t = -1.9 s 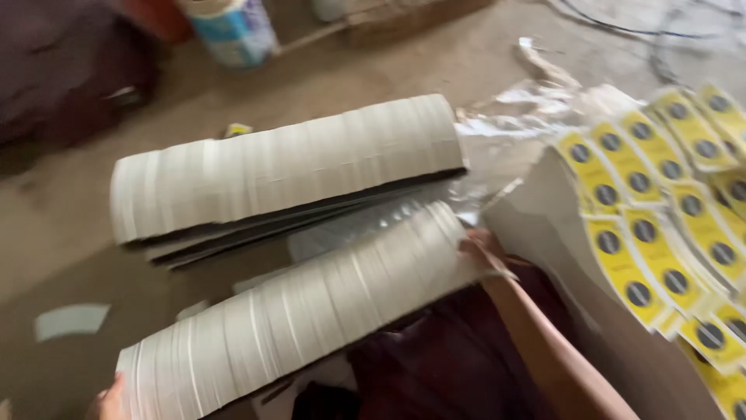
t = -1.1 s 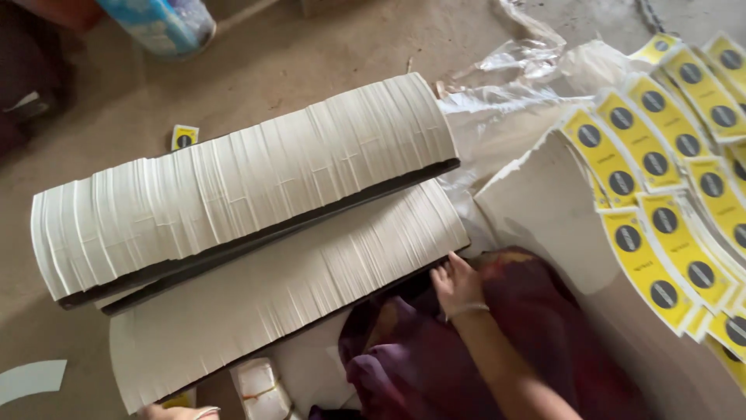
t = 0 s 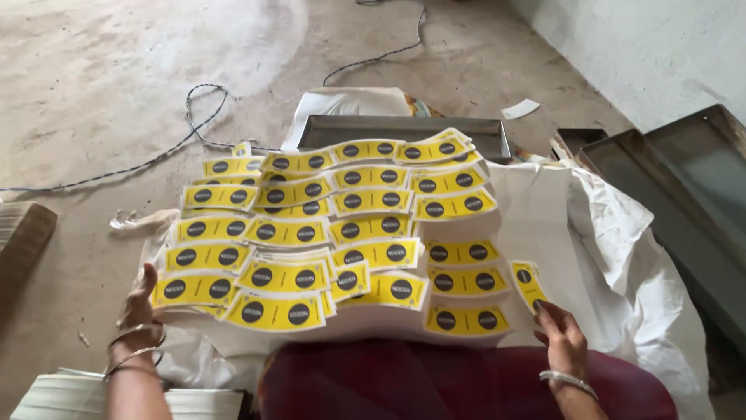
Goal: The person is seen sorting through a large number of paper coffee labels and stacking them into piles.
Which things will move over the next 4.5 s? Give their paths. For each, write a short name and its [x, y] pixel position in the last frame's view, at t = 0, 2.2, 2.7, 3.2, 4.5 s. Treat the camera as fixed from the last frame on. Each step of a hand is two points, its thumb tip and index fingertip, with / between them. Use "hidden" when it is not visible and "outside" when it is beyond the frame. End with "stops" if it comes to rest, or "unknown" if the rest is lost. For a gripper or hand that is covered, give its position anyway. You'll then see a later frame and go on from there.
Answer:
long grey metal tray: [664, 228] [676, 234] [675, 209] hidden [280, 193]
stack of yellow coffee labels: [530, 288] [530, 260] stops
right hand: [542, 310]/[541, 305] [683, 298]/[697, 284] [706, 252]/[720, 248] unknown

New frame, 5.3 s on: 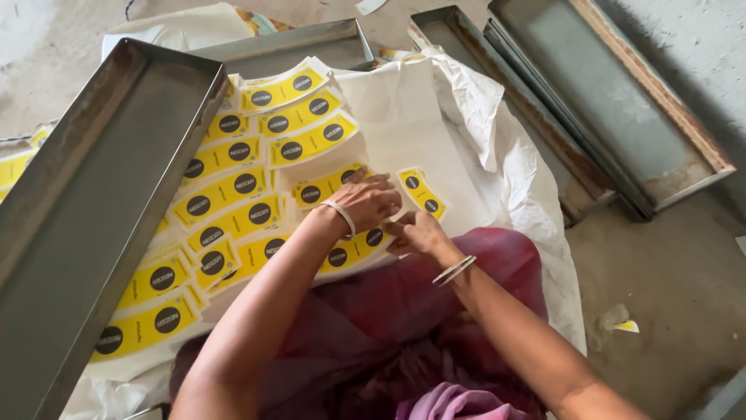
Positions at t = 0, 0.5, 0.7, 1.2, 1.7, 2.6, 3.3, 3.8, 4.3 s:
stack of yellow coffee labels: [421, 194] [421, 194] [421, 194] [421, 194] [421, 194] [421, 194] [434, 193] stops
thin bundle of yellow coffee labels: [356, 247] [358, 239] [360, 243] [359, 244] [361, 246] [349, 278] [435, 191] hidden hidden
left hand: [394, 206]/[398, 201] [393, 198]/[397, 192] [393, 200]/[396, 198] [394, 201]/[392, 203] [389, 192]/[387, 197] [396, 203]/[393, 204] [335, 185]/[350, 170] [358, 174]/[381, 160] [348, 182]/[385, 170]
right hand: [384, 225]/[391, 233] [369, 229]/[385, 223] [373, 233]/[391, 227] [381, 239]/[398, 227] [385, 236]/[399, 221] [372, 281]/[380, 278] [446, 200]/[458, 203] [368, 188]/[374, 195] [422, 237]/[426, 230]

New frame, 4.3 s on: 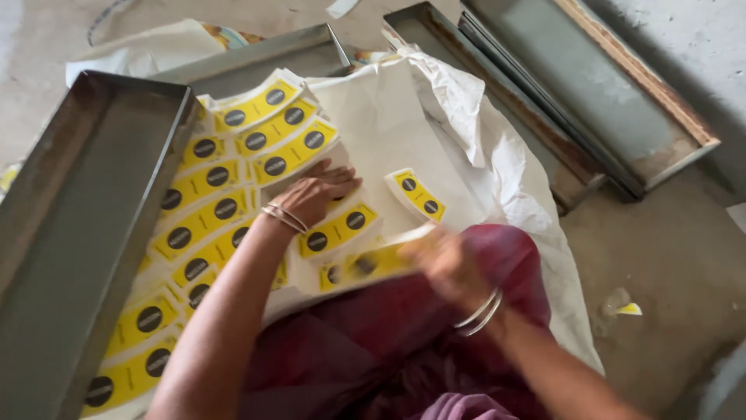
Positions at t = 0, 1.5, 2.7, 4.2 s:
stack of yellow coffee labels: [418, 196] [418, 196] [423, 183] [457, 176]
left hand: [325, 196]/[361, 179] [303, 168]/[322, 131] [422, 190]/[408, 190] [447, 164]/[417, 168]
right hand: [405, 244]/[409, 236] [321, 194]/[337, 191] [449, 171]/[451, 173] [470, 158]/[444, 159]

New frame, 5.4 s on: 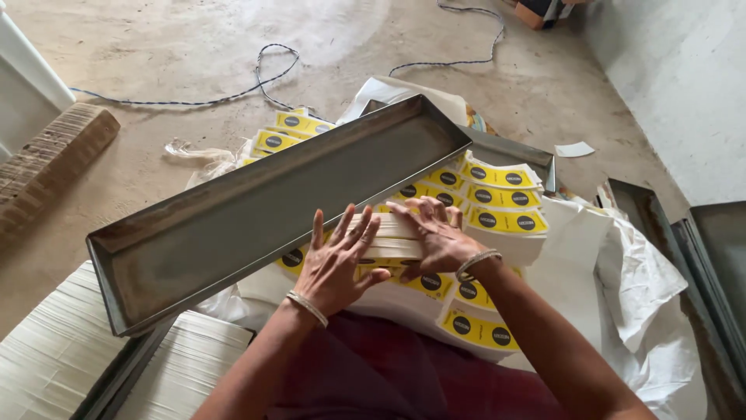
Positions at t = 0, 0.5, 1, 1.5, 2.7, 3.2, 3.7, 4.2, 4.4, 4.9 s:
stack of yellow coffee labels: [390, 236] [395, 231] [389, 229] [386, 221] [391, 239] [410, 231] [402, 232] [388, 232] [398, 229] [383, 243]
left hand: [390, 272]/[372, 213] [308, 254]/[321, 243] [313, 230]/[313, 208] [401, 258]/[364, 179] [392, 258]/[341, 195] [401, 273]/[386, 191] [395, 273]/[376, 194] [398, 270]/[357, 190] [391, 269]/[354, 185] [345, 254]/[332, 223]
right hand: [406, 286]/[389, 203] [424, 239]/[396, 197] [428, 263]/[398, 201] [413, 242]/[371, 182] [424, 268]/[402, 210] [456, 201]/[433, 189] [420, 218]/[418, 187] [409, 256]/[381, 192] [427, 255]/[398, 192] [412, 276]/[392, 216]

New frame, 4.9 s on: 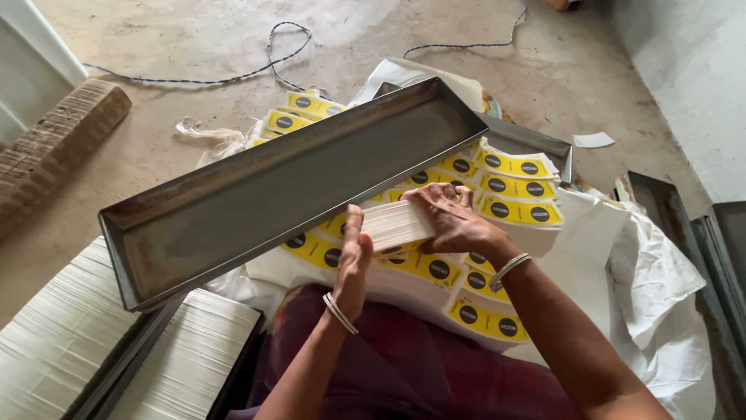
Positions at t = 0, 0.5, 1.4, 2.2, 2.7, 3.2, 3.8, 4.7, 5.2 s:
long grey metal tray: [291, 190] [291, 190] [291, 190] [325, 165] [338, 173] stops
stack of yellow coffee labels: [396, 224] [402, 214] [379, 215] [184, 208] [191, 239] [164, 231] [181, 257] stops
small stack of yellow coffee labels: hidden hidden hidden hidden hidden hidden hidden [502, 297] [632, 331]
left hand: [358, 234]/[345, 203] [393, 247]/[375, 180] [365, 251]/[325, 165] [104, 245]/[160, 227] [134, 239]/[141, 234] [199, 249]/[184, 214] [395, 303]/[411, 267] [503, 277]/[522, 274] [498, 268]/[519, 273]
right hand: [424, 259]/[405, 199] [428, 241]/[402, 179] [412, 253]/[400, 192] [190, 245]/[206, 196] [197, 269]/[211, 225] [198, 278]/[191, 256] [516, 304]/[526, 292] [492, 296]/[498, 301] [602, 351]/[604, 345]

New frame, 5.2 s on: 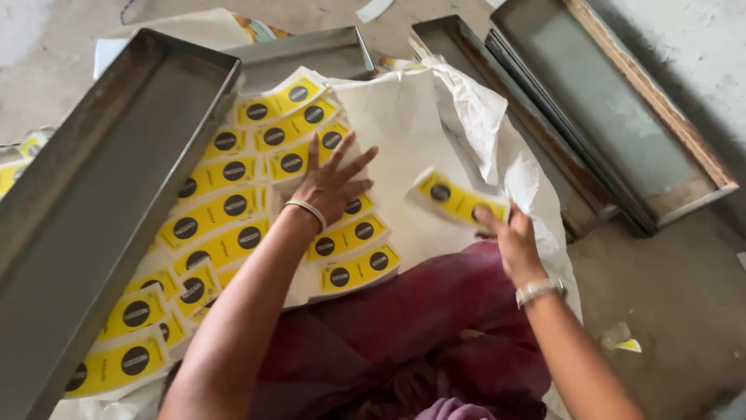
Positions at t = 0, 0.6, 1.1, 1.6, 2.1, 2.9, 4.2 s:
small stack of yellow coffee labels: [460, 202] [433, 222] stops
thin bundle of yellow coffee labels: hidden [365, 263] [362, 271] [359, 278] [464, 221] [437, 203] hidden
left hand: [352, 199]/[374, 190] [361, 200]/[376, 184] [373, 235]/[391, 214] [365, 230]/[384, 222] [362, 229]/[384, 222] [380, 228]/[390, 216] [387, 229]/[392, 222]
right hand: [470, 213]/[471, 204] [405, 244]/[413, 237] [374, 253]/[376, 251] [364, 275]/[374, 261] [484, 227]/[479, 221] [393, 256]/[404, 250] [373, 271]/[394, 269]

